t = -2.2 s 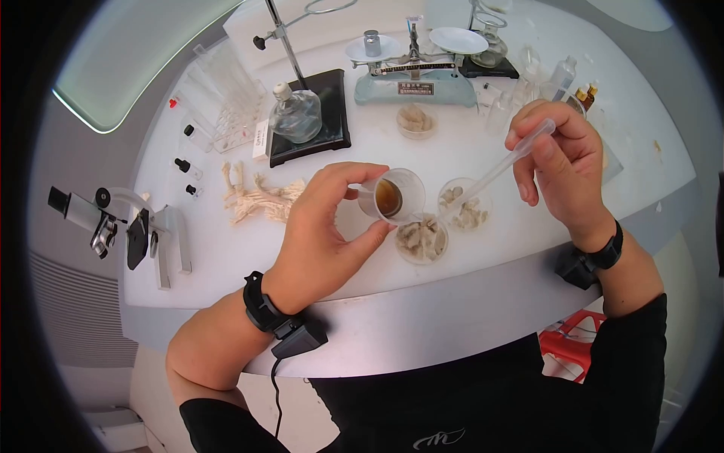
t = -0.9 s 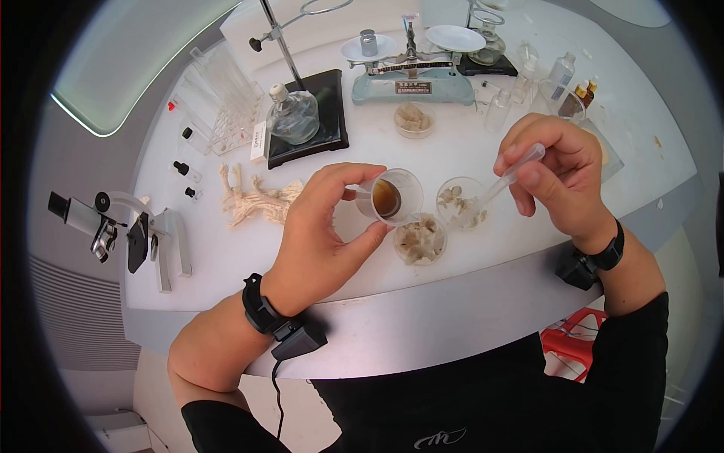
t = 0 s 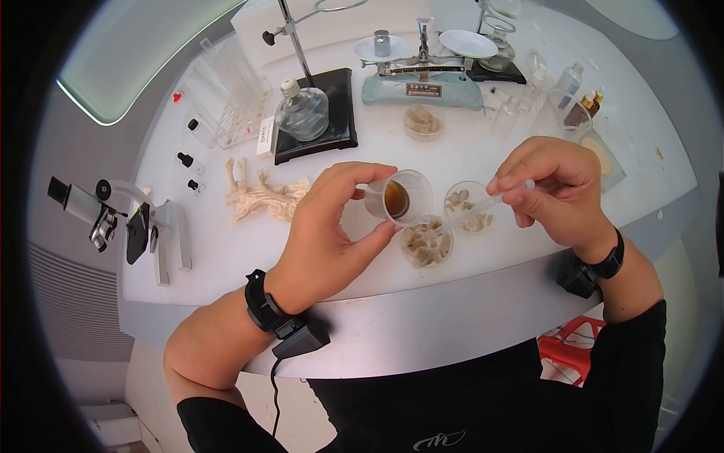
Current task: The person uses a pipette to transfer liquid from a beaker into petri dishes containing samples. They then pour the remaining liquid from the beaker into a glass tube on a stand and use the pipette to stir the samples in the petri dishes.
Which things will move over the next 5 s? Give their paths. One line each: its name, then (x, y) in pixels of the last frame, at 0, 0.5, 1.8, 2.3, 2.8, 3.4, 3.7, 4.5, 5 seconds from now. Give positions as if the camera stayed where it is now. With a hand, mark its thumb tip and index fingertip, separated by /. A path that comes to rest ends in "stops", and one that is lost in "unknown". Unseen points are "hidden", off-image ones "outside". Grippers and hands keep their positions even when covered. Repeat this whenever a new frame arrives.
right hand: (507, 197)/(504, 188) (507, 201)/(502, 196) (502, 199)/(501, 186) (504, 189)/(490, 162) (507, 186)/(493, 162) stops

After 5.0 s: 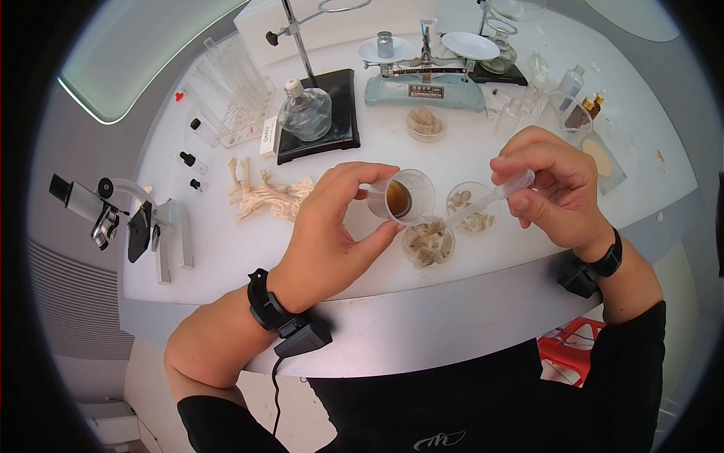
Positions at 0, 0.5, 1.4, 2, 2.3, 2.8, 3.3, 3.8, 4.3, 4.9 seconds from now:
clear plastic pipette: (484, 200) (484, 200) (485, 199) (496, 167) (477, 180) (480, 176) (482, 176) (498, 175) (488, 194) (483, 202)
right hand: (508, 203)/(494, 169) (507, 202)/(495, 165) (508, 199)/(495, 164) (537, 158)/(521, 130) (519, 170)/(513, 149) (531, 164)/(521, 137) (526, 166)/(516, 138) (541, 156)/(525, 123) (514, 185)/(502, 156) (506, 195)/(498, 173)

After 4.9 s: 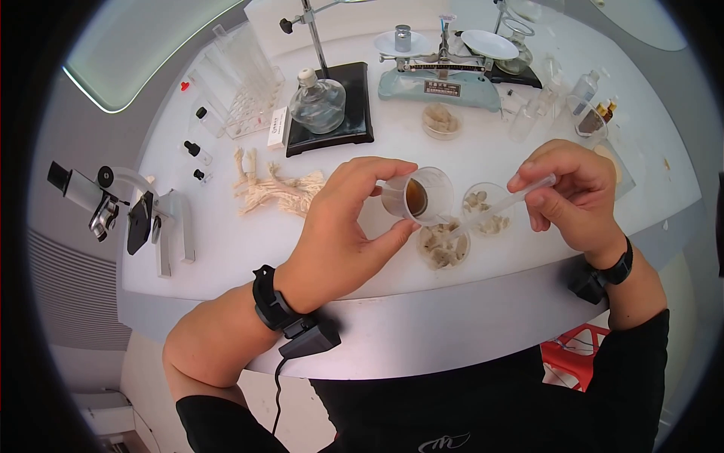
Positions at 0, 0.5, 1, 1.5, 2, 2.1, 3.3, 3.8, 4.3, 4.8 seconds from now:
clear plastic pipette: (503, 204) (496, 219) (491, 223) (492, 227) (491, 230) (490, 230) (498, 215) (499, 212) (492, 209) (493, 207)
right hand: (526, 198)/(520, 175) (526, 205)/(522, 199) (528, 208)/(521, 203) (528, 213)/(523, 210) (523, 219)/(520, 215) (522, 219)/(520, 215) (515, 209)/(509, 185) (515, 204)/(501, 177) (521, 188)/(491, 176) (525, 184)/(493, 181)

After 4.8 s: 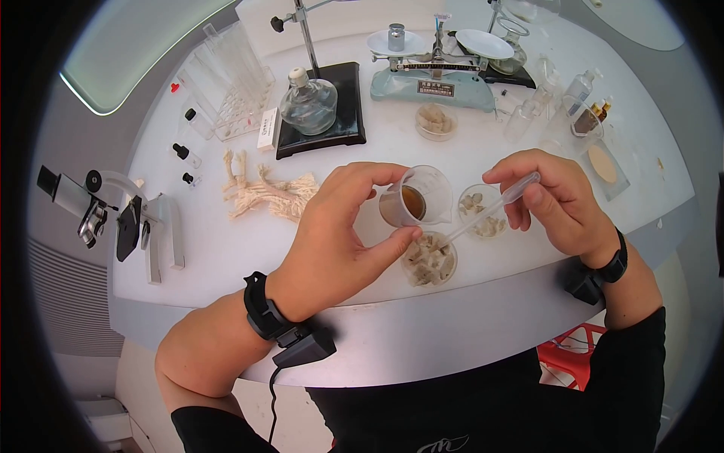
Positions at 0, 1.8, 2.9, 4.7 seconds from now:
clear plastic pipette: (491, 210) (520, 213) (523, 228) (515, 244)
right hand: (525, 186)/(491, 183) (569, 205)/(540, 186) (542, 238)/(540, 218) (516, 266)/(522, 236)

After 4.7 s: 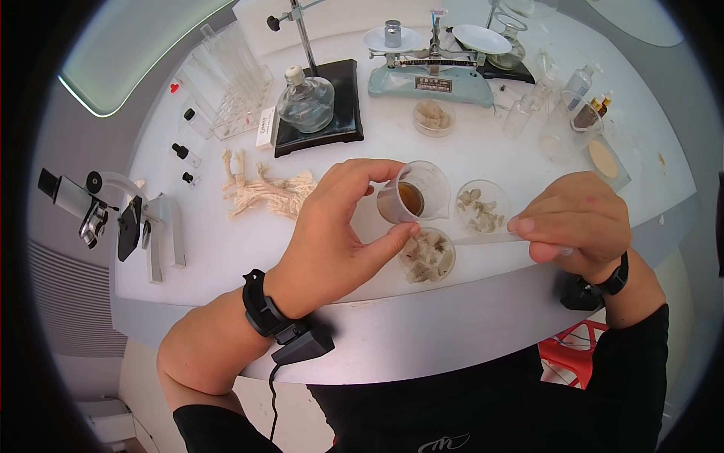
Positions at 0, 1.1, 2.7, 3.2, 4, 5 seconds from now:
clear plastic pipette: (512, 239) (511, 237) (514, 223) (514, 221) (512, 219) (527, 199)
right hand: (514, 262)/(520, 232) (511, 254)/(522, 232) (524, 226)/(523, 203) (526, 226)/(527, 202) (530, 234)/(527, 214) (573, 177)/(535, 160)

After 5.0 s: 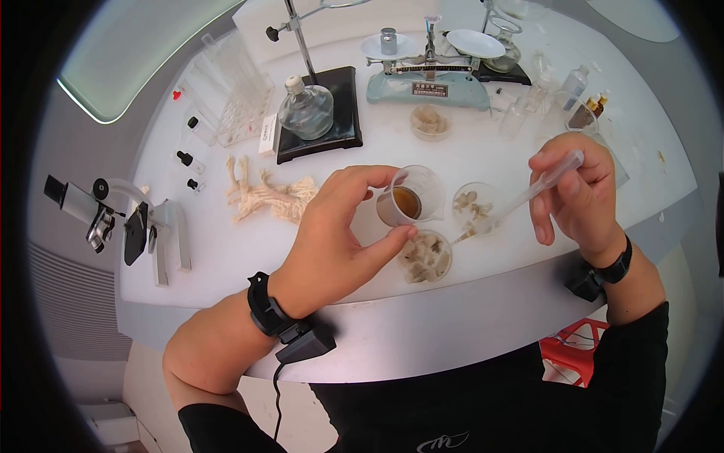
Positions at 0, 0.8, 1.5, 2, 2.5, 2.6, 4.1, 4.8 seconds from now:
clear plastic pipette: (518, 200) (502, 178) (505, 211) (503, 215) (502, 219) (502, 219) (502, 217) (511, 212)
right hand: (563, 179)/(525, 162) (554, 159)/(526, 150) (531, 203)/(513, 189) (527, 206)/(511, 197) (522, 207)/(506, 207) (522, 207)/(506, 207) (519, 217)/(512, 202) (543, 206)/(523, 183)

